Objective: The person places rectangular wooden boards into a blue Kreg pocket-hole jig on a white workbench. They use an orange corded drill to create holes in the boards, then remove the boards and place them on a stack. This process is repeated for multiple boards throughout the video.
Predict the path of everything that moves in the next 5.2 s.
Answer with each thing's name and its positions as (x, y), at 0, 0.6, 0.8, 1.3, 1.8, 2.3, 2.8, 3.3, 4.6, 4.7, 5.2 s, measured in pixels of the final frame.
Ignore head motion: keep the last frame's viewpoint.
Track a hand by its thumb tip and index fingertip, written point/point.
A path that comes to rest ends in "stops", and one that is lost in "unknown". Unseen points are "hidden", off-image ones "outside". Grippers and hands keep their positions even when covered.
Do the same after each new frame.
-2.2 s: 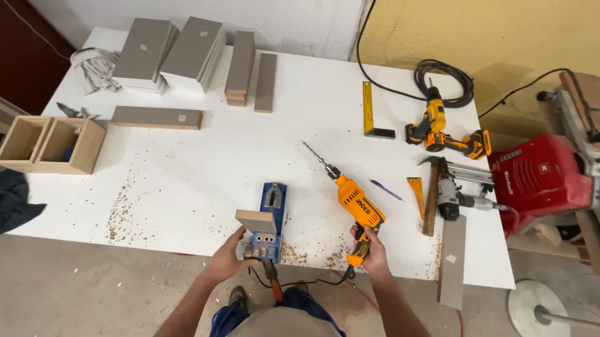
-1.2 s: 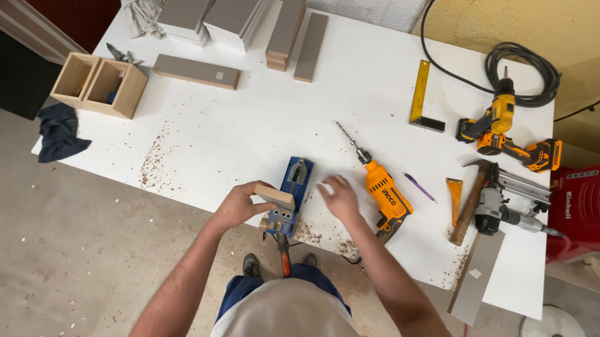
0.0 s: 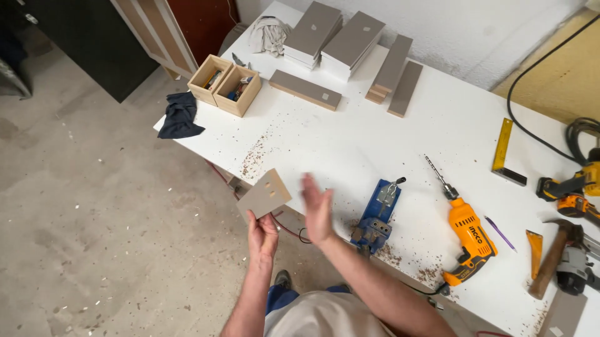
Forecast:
gray rectangular wooden board: (263, 197) (301, 202) (293, 220) (264, 205) (290, 194) (283, 195) (276, 181) (397, 208) (365, 196) (374, 207) (384, 211)
left hand: (247, 208)/(253, 205) (284, 225)/(283, 236) (290, 241)/(288, 216) (285, 219)/(286, 210) (293, 208)/(296, 195) (293, 210)/(296, 197) (304, 199)/(306, 196) (388, 207)/(392, 201) (378, 199)/(383, 194) (379, 206)/(385, 201) (376, 218)/(379, 212)
right hand: (327, 189)/(293, 179) (289, 211)/(306, 235) (297, 227)/(298, 223) (410, 227)/(412, 233) (385, 233)/(384, 239) (381, 221)/(382, 224) (360, 188)/(356, 191) (396, 232)/(400, 223) (399, 233)/(396, 231) (400, 232)/(400, 224) (381, 238)/(388, 224)

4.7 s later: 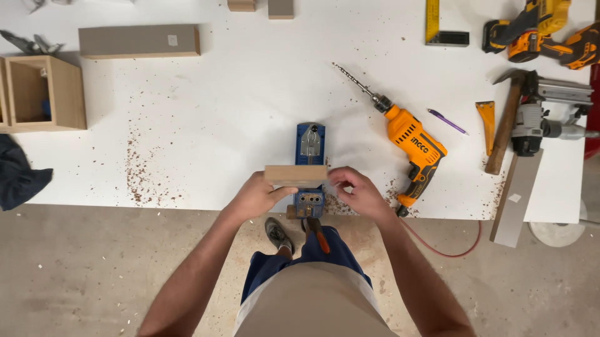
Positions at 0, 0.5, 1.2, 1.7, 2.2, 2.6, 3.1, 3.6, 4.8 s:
gray rectangular wooden board: (295, 177) (309, 194) (309, 194) (311, 193) (309, 193) (307, 193) (308, 193) (306, 201) (307, 199)
left hand: (293, 189)/(298, 176) (301, 191)/(303, 180) (306, 207)/(303, 176) stops
right hand: (335, 190)/(332, 179) (316, 207)/(320, 184) (313, 207)/(319, 182) (315, 205)/(319, 183) (317, 203)/(318, 182) (316, 201)/(317, 178) (317, 203)/(318, 181) (313, 127)/(305, 127) (282, 135)/(293, 136)

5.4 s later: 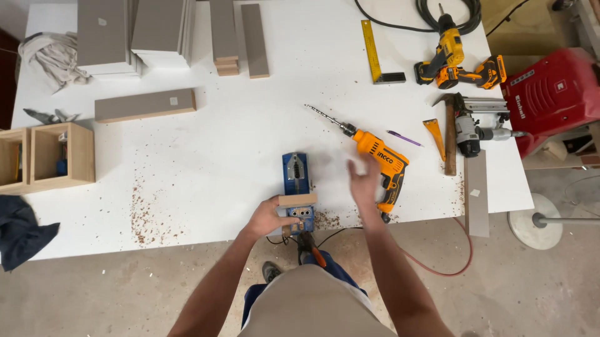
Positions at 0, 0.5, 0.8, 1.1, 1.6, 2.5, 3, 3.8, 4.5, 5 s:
orange corded drill: (381, 154) (380, 153) (398, 167) (437, 268) (380, 317) (341, 284) (326, 270) (328, 265) (320, 253) (353, 289)
left hand: (298, 221)/(293, 202) (298, 222)/(293, 202) (305, 237)/(287, 197) (302, 236)/(290, 199) (302, 240)/(293, 203) (303, 239)/(294, 205) stops
right hand: (346, 163)/(361, 156) (391, 168)/(376, 174) (405, 192)/(394, 195) (443, 313)/(456, 313) outside outside/(383, 319) (350, 321)/(367, 303) (349, 309)/(365, 296) (342, 295)/(355, 279) outside/(407, 321)

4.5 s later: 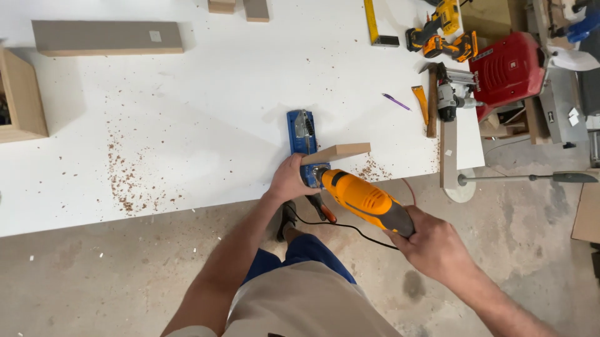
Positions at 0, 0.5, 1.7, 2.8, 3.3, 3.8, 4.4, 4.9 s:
orange corded drill: (364, 199) (417, 224) (379, 116) stops
gray rectangular wooden board: (336, 154) (336, 154) (336, 154) (329, 151) (335, 148) (145, 215) (142, 304) (209, 74)
left hand: (320, 193)/(306, 161) (320, 193)/(304, 160) (273, 208)/(257, 203) (327, 159)/(319, 149) (328, 158)/(320, 148) (141, 230)/(149, 227) (123, 282)/(132, 269) (122, 221)/(129, 236)
right hand: (389, 234)/(395, 220) (457, 268)/(462, 244) (391, 136)/(379, 137) (283, 134)/(292, 132) (289, 95)/(285, 95) (320, 116)/(283, 134) (181, 265)/(148, 316) (231, 121)/(232, 83)

